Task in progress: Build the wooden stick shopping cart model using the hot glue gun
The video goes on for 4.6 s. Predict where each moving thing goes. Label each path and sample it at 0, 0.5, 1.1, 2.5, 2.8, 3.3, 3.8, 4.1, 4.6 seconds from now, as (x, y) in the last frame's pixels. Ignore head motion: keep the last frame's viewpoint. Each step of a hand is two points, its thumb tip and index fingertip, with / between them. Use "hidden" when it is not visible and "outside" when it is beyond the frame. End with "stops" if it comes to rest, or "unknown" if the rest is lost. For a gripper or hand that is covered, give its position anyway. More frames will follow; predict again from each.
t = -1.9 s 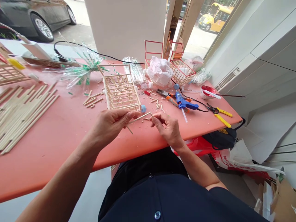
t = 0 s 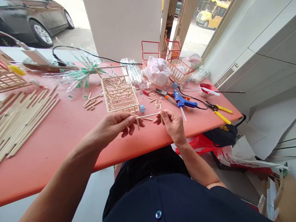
U-shaped wooden stick handle: (148, 116) (149, 117) (148, 116) (108, 55) (104, 46) (104, 49) (104, 50) (102, 50) (105, 51)
left hand: (144, 117)/(141, 128) (146, 122)/(142, 131) (143, 120)/(141, 127) (103, 62)/(102, 62) (99, 51)/(98, 52) (98, 55)/(98, 54) (99, 56)/(98, 55) (97, 59)/(96, 58) (99, 62)/(97, 60)
right hand: (160, 109)/(156, 118) (160, 110)/(156, 120) (161, 109)/(153, 120) (118, 43)/(126, 65) (105, 35)/(119, 55) (111, 41)/(118, 57) (103, 45)/(116, 59) (106, 40)/(117, 59) (108, 41)/(118, 60)

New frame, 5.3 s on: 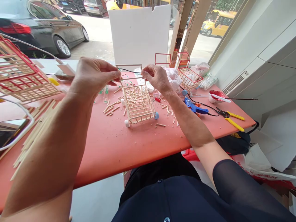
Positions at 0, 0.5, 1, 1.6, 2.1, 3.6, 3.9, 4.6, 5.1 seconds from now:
U-shaped wooden stick handle: (129, 65) (129, 65) (129, 66) (130, 67) (129, 67) (128, 59) (128, 61) (158, 93) (156, 102)
left hand: (122, 75)/(121, 73) (121, 74)/(121, 73) (122, 75)/(121, 75) (123, 78)/(121, 76) (122, 78)/(120, 76) (119, 68)/(117, 66) (116, 59)/(118, 70) (146, 95)/(148, 105) (144, 104)/(145, 112)
right hand: (139, 71)/(140, 74) (140, 72)/(141, 75) (142, 73)/(141, 75) (144, 73)/(143, 76) (143, 75)/(142, 76) (142, 71)/(141, 72) (141, 71)/(142, 75) (171, 89)/(168, 98) (169, 98)/(166, 106)

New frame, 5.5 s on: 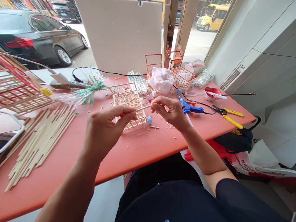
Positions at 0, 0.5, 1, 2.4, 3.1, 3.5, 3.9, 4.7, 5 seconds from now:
U-shaped wooden stick handle: (141, 109) (140, 110) (140, 116) (133, 107) (130, 103) (129, 101) (130, 102) stops
blue hot glue gun: (187, 107) (187, 107) (187, 107) (217, 77) (180, 87) (176, 96) stops
left hand: (133, 112)/(135, 112) (134, 113)/(135, 112) (136, 117)/(140, 120) (134, 111)/(134, 111) (134, 104)/(134, 110) (132, 102)/(132, 108) (133, 103)/(134, 109) (134, 103)/(134, 110) (135, 102)/(134, 110)
right hand: (150, 104)/(153, 112) (149, 105)/(152, 113) (145, 112)/(149, 117) (212, 86)/(206, 90) (179, 95)/(172, 100) (176, 104)/(170, 108) (175, 105)/(170, 108) (175, 105)/(176, 111) (176, 105)/(176, 110)

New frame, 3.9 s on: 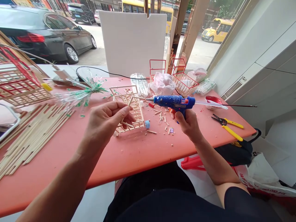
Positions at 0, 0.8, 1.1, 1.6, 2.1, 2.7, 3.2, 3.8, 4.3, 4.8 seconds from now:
U-shaped wooden stick handle: (129, 105) (130, 106) (130, 106) (131, 106) (130, 107) (130, 106) (131, 107) (130, 107) (131, 107) (121, 101)
blue hot glue gun: (176, 103) (176, 103) (177, 103) (177, 103) (177, 104) (176, 105) (177, 105) (175, 107) (177, 108) (171, 116)
left hand: (131, 106)/(132, 112) (133, 106)/(132, 114) (134, 106)/(132, 114) (134, 107)/(133, 115) (134, 107)/(133, 114) (134, 106)/(133, 115) (135, 108)/(134, 115) (134, 107)/(133, 115) (133, 108)/(133, 114) (131, 101)/(125, 105)
right hand: (174, 111)/(169, 114) (174, 112)/(175, 118) (175, 112)/(175, 117) (175, 112)/(175, 117) (175, 113)/(173, 117) (174, 113)/(174, 118) (175, 114)/(174, 117) (171, 114)/(173, 118) (174, 117)/(172, 119) (168, 124)/(169, 127)

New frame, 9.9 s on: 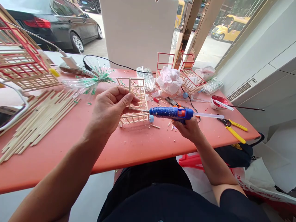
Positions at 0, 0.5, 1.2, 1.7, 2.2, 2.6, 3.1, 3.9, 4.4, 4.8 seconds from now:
U-shaped wooden stick handle: (129, 93) (126, 89) (116, 83) (116, 84) (120, 86) (114, 71) (125, 63) (129, 61) stops
blue hot glue gun: (173, 113) (171, 116) (201, 96) (193, 112) stops
left hand: (139, 94)/(132, 97) (135, 90)/(128, 94) (128, 84)/(119, 88) (130, 89)/(119, 89) (131, 92)/(122, 91) (116, 76)/(115, 76) (121, 63)/(122, 64) (116, 58)/(116, 64) (121, 66)/(119, 67) (121, 67)/(120, 68)
right hand: (170, 121)/(172, 123) (168, 123)/(173, 126) (195, 103)/(197, 91) (194, 118)/(194, 108) (199, 114)/(200, 104) (178, 64)/(175, 69) (128, 58)/(139, 68) (133, 58)/(142, 67) (134, 62)/(141, 68) (133, 62)/(141, 69)

